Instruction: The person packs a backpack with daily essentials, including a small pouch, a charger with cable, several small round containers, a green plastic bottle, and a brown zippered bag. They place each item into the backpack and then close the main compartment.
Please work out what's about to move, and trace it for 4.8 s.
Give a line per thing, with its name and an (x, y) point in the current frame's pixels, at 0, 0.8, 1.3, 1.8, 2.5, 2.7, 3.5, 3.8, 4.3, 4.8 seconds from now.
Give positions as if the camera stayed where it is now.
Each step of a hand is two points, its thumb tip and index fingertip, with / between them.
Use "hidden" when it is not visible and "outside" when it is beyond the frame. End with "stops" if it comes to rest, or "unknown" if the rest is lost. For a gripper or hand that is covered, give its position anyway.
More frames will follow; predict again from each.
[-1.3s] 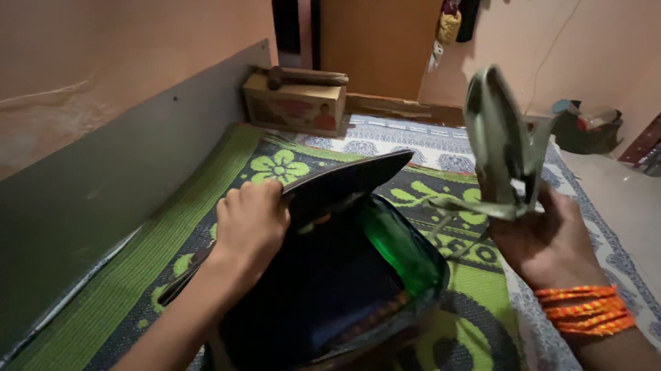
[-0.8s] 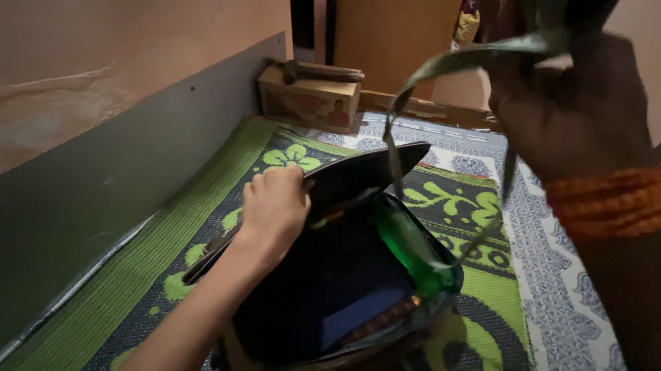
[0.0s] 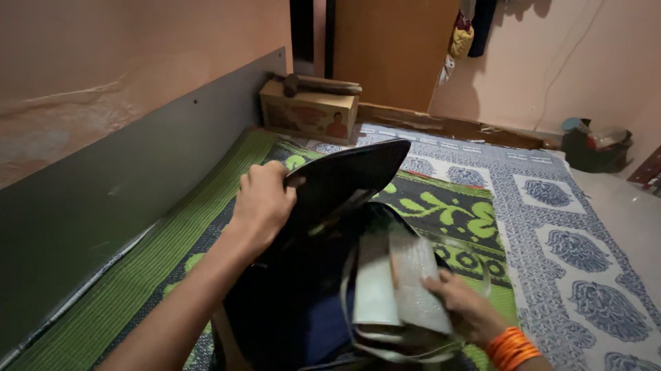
brown zippered bag: (320, 270) (335, 265) (326, 264) (336, 284) (339, 288) (344, 289) (342, 290) (339, 283) (306, 271) (311, 252)
pale green purse with strap: (398, 283) (368, 266) hidden hidden hidden hidden hidden hidden (348, 264) (348, 264)
left hand: (299, 180)/(287, 184) (318, 203)/(319, 203) (337, 289)/(341, 260) (349, 328)/(352, 307) (370, 337)/(366, 311) (369, 356)/(358, 327) (235, 323)/(244, 333) (227, 322)/(234, 309) (219, 266)/(209, 254) (227, 208)/(218, 195)
right hand: (422, 276)/(419, 281) (370, 271)/(390, 280) (380, 287)/(391, 274) (464, 292)/(475, 265) (438, 302)/(435, 287) (434, 296)/(432, 285) (430, 328)/(431, 309) (343, 353)/(340, 317) (264, 168)/(254, 154) (327, 135)/(327, 99)

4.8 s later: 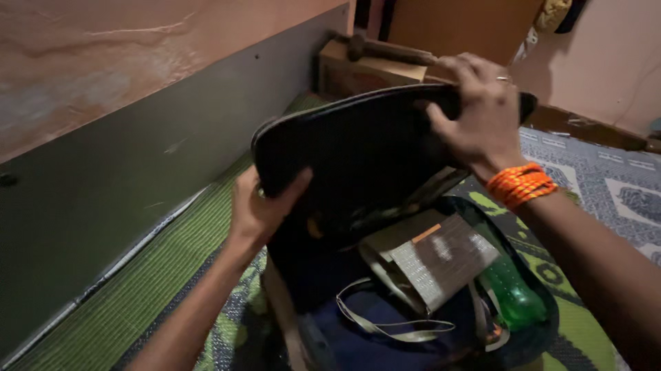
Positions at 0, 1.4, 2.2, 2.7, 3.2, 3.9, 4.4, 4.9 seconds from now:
brown zippered bag: (393, 242) (380, 256) (377, 257) (394, 268) (382, 258) (390, 259) (387, 259) (396, 266)
pale green purse with strap: (432, 260) (432, 260) (432, 260) (432, 260) (432, 260) (432, 260) (404, 261) (401, 258)
green plastic bottle: (506, 283) (506, 283) (506, 283) (506, 283) (491, 270) (476, 268) (503, 272) (503, 272)
left hand: (303, 178)/(291, 162) (259, 139)/(249, 114) (266, 153)/(258, 130) (263, 148)/(255, 126) (260, 150)/(251, 128) (262, 150)/(257, 129) (261, 156)/(255, 137) (289, 139)/(282, 124)
right hand: (430, 106)/(442, 61) (533, 280)/(538, 285) (509, 281)/(514, 275) (545, 279)/(550, 278) (469, 251)/(474, 216) (464, 283)/(465, 231) (425, 259)/(422, 228) (422, 264)/(420, 230)

